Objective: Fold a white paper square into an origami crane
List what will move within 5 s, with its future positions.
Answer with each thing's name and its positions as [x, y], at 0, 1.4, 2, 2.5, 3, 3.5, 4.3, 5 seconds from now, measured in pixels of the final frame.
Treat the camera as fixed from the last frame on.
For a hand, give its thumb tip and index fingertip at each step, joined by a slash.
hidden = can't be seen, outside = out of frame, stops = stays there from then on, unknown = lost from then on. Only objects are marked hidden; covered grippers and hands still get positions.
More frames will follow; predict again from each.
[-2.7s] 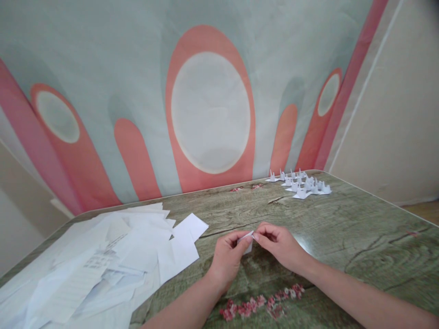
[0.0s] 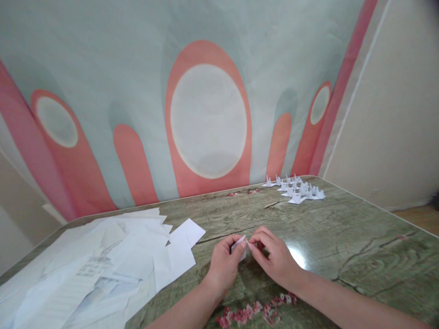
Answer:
left hand: [249, 242]/[249, 245] [249, 242]/[248, 243] [249, 242]/[249, 245] [248, 241]/[248, 242] [247, 239]/[247, 241] [246, 239]/[246, 239] [247, 240]/[247, 238] [244, 239]/[243, 237]

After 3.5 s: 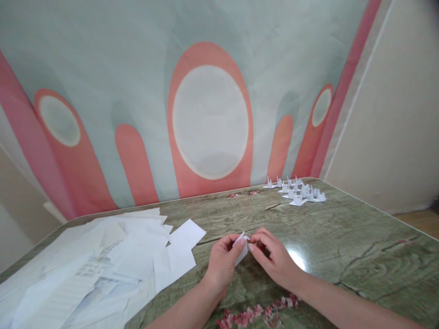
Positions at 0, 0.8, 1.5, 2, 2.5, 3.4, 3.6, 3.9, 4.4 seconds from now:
white folded paper crane: [242, 249] [248, 246] [246, 246] [245, 241] [243, 238] [244, 243] [245, 244] [247, 241] [247, 248]
left hand: [247, 240]/[247, 241] [249, 241]/[249, 239] [245, 240]/[244, 238] [243, 239]/[240, 235] [240, 237]/[236, 234] [240, 239]/[234, 241] [240, 240]/[235, 244] [238, 242]/[242, 238] [245, 256]/[249, 250]
right hand: [252, 247]/[251, 248] [252, 244]/[253, 251] [248, 247]/[252, 255] [247, 249]/[252, 256] [248, 250]/[254, 259] [253, 246]/[253, 245] [252, 246]/[250, 248] [253, 240]/[250, 241] [251, 246]/[248, 248]

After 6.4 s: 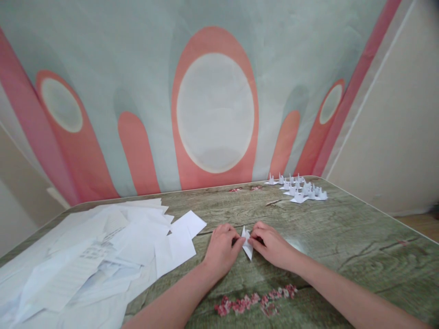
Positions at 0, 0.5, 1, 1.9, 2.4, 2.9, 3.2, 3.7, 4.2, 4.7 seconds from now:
left hand: [243, 240]/[241, 245] [243, 241]/[240, 245] [249, 250]/[251, 241] [256, 264]/[251, 246] [253, 263]/[251, 248] [252, 264]/[249, 247] [252, 263]/[249, 249] [250, 262]/[247, 248] [252, 264]/[249, 249] [242, 248]/[238, 239]
right hand: [251, 240]/[254, 246] [250, 240]/[253, 245] [250, 240]/[252, 245] [250, 240]/[254, 245] [253, 241]/[252, 242] [259, 255]/[251, 253] [259, 254]/[253, 253] [262, 253]/[254, 252] [254, 243]/[255, 242] [250, 244]/[254, 243]

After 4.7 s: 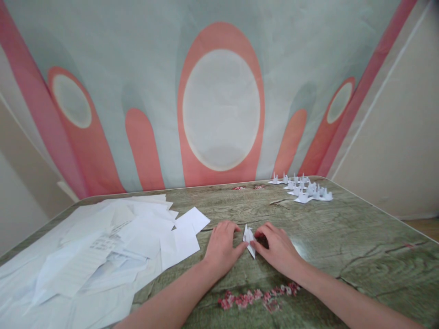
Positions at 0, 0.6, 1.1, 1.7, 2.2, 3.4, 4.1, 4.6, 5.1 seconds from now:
left hand: [245, 244]/[242, 236] [245, 246]/[242, 238] [245, 245]/[244, 226] [248, 238]/[246, 243] [247, 235]/[245, 243] [246, 233]/[244, 238] [248, 239]/[248, 240] [246, 248]/[249, 247] [249, 247]/[249, 250]
right hand: [254, 241]/[257, 240] [253, 243]/[255, 241] [253, 242]/[254, 242] [252, 241]/[253, 249] [251, 241]/[258, 250] [252, 241]/[256, 249] [257, 241]/[255, 244] [255, 245]/[257, 251] [255, 246]/[255, 253]

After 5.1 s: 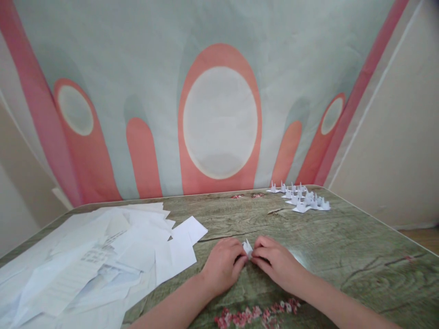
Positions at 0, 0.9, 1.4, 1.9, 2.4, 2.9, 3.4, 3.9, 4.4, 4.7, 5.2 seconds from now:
left hand: [247, 258]/[248, 262] [247, 251]/[243, 254] [248, 251]/[244, 253] [247, 252]/[242, 252] [247, 252]/[243, 253] [247, 257]/[251, 254] [249, 256]/[253, 256] [246, 265]/[252, 258] [247, 265]/[253, 259] stops
right hand: [254, 256]/[254, 265] [254, 253]/[258, 260] [255, 250]/[258, 258] [254, 251]/[258, 258] [258, 256]/[252, 257] [256, 255]/[251, 261] [264, 262]/[252, 259] [268, 267]/[253, 256] [266, 267]/[252, 258] [263, 266]/[252, 259] [262, 265]/[255, 260]

